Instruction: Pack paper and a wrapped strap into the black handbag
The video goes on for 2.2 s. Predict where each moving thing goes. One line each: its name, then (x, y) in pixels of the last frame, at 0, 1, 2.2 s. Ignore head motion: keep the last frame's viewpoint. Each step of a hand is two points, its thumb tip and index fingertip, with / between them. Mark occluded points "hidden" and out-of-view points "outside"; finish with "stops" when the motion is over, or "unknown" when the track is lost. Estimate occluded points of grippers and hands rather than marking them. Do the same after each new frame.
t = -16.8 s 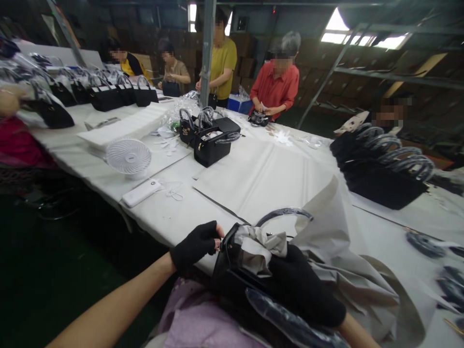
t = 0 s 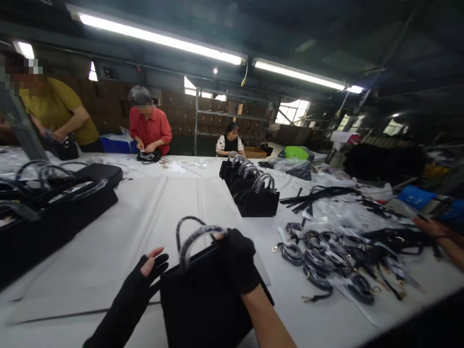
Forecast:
black handbag: (207, 300) outside outside
left hand: (157, 253)/(166, 246) outside (192, 345)/(195, 330)
right hand: (221, 229)/(223, 239) (201, 342)/(202, 312) outside/(197, 316)

